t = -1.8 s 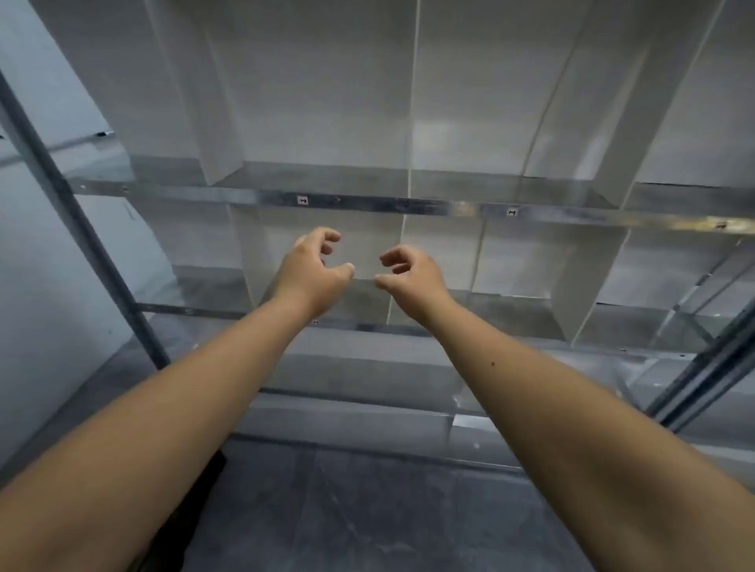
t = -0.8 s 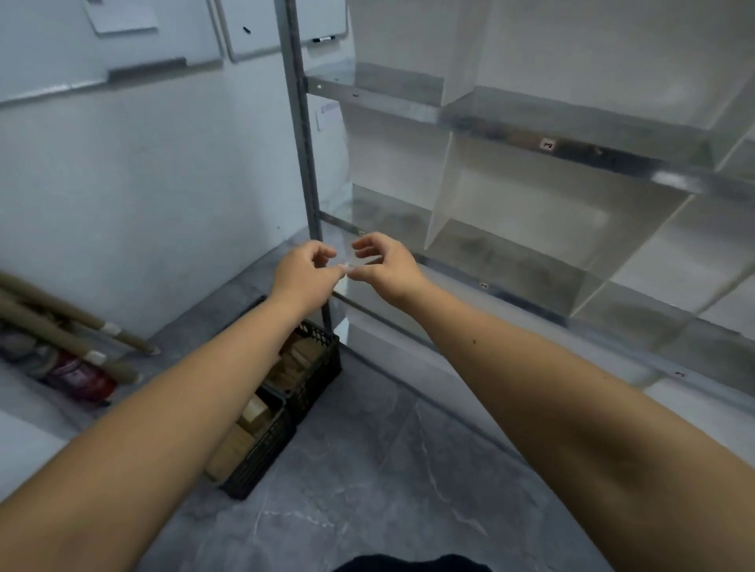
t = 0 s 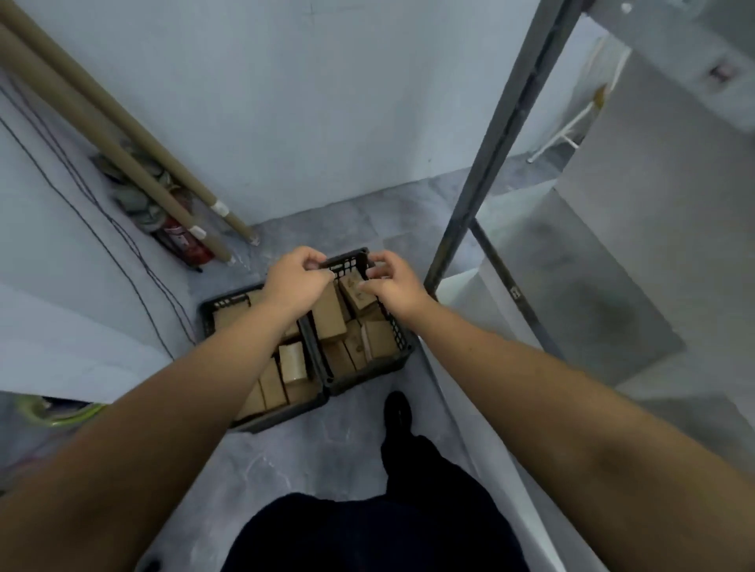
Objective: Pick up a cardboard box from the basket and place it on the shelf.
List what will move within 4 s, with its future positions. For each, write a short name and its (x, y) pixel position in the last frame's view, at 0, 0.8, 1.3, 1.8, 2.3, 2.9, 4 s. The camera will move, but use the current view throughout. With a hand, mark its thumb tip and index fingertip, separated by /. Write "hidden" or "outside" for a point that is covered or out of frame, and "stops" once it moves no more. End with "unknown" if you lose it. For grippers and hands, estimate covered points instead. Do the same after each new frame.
small taped cardboard box with handwritten label: (377, 340) (377, 340) (377, 340) (379, 336) (371, 338) (345, 284) (274, 49)
left hand: (331, 270)/(325, 261) (366, 291)/(365, 294) (372, 339)/(372, 343) (369, 339)/(362, 338) (363, 335)/(356, 340) (308, 279)/(329, 287) (217, 34)/(230, 30)
right hand: (359, 289)/(369, 263) (376, 292)/(380, 288) (380, 331)/(381, 329) (385, 337)/(387, 340) (377, 329)/(384, 331) (363, 272)/(354, 281) (329, 55)/(304, 46)

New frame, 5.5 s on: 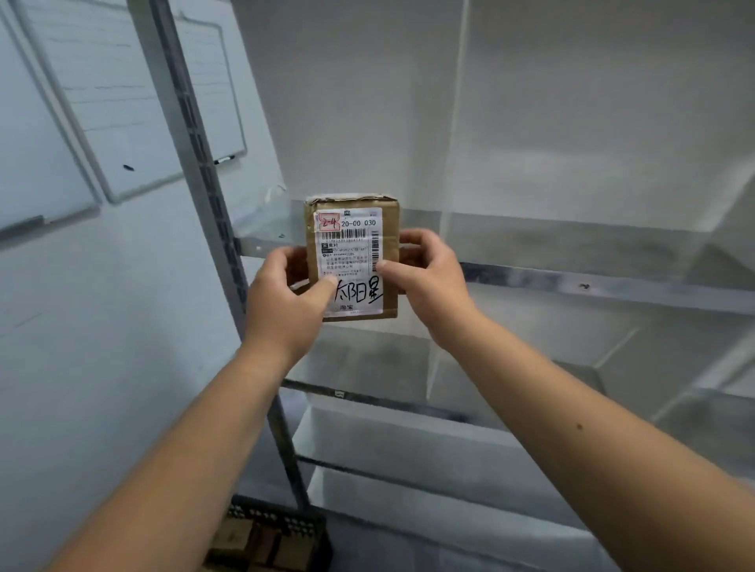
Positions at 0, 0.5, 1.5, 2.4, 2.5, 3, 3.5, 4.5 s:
small taped cardboard box with handwritten label: (353, 257) (708, 415) hidden outside outside outside outside outside
left hand: (329, 271)/(315, 252) (639, 409)/(631, 375) outside outside outside outside outside outside
right hand: (379, 268)/(390, 245) (736, 452)/outside unknown

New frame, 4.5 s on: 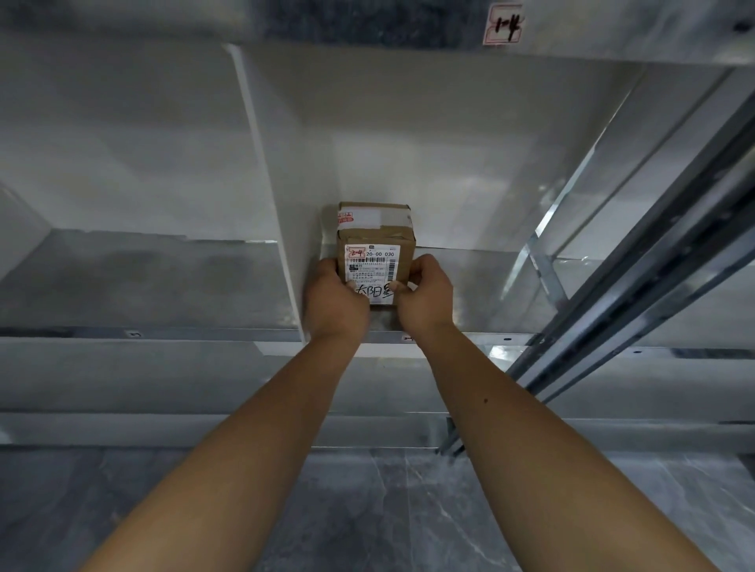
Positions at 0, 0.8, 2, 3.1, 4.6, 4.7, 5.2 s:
left hand: (350, 282)/(344, 272) (356, 335)/(353, 307) unknown
right hand: (399, 285)/(405, 276) (439, 340)/(441, 322) unknown

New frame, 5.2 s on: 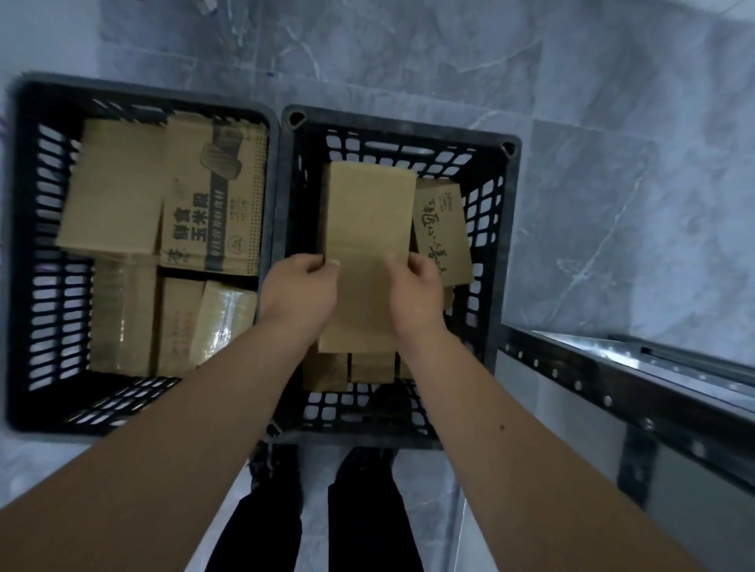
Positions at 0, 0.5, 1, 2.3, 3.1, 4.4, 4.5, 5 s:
right hand: (389, 255)/(393, 253) (658, 161)/(544, 158) unknown

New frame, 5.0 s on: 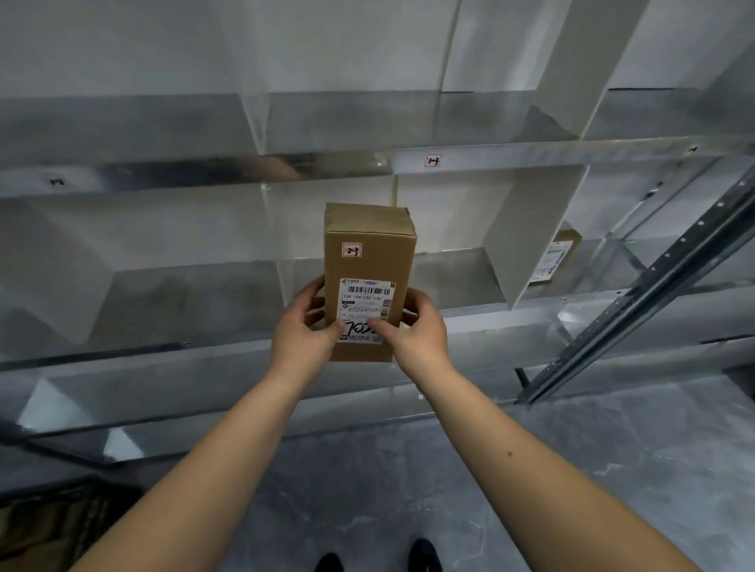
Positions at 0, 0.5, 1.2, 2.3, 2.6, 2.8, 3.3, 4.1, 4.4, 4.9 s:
tall cardboard box marked 7022: (367, 282) (337, 278) (336, 268) (331, 246) (334, 249) (334, 249) (334, 249) hidden hidden hidden
left hand: (344, 322)/(325, 275) (321, 317)/(311, 290) (322, 305)/(321, 289) (325, 284)/(319, 266) (327, 308)/(316, 300) (329, 344)/(321, 331) (112, 534)/(89, 526) outside outside outside
right hand: (369, 317)/(395, 288) (352, 314)/(358, 292) (356, 301)/(356, 286) (345, 284)/(367, 256) (364, 317)/(368, 304) (344, 343)/(343, 330) (138, 498)/(134, 479) outside outside outside

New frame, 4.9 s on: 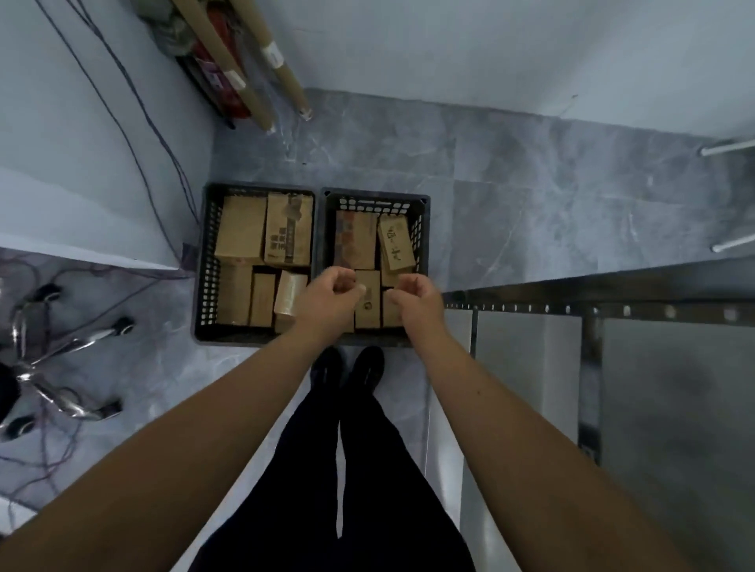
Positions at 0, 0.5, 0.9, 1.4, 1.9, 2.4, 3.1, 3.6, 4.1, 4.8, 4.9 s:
narrow cardboard box with calligraphy and orange-edged label: (396, 243) (396, 243) (396, 242) (386, 258) (362, 244) (376, 74) outside (599, 247) outside hidden hidden
left hand: (362, 285)/(357, 276) (389, 254)/(386, 253) (390, 248)/(383, 249) (374, 253)/(370, 254) (314, 238)/(335, 243) (286, 78)/(301, 44) unknown
right hand: (387, 295)/(394, 284) (398, 241)/(407, 234) (397, 246)/(402, 238) (401, 251)/(397, 255) (412, 239)/(388, 257) (434, 97)/(424, 47) unknown

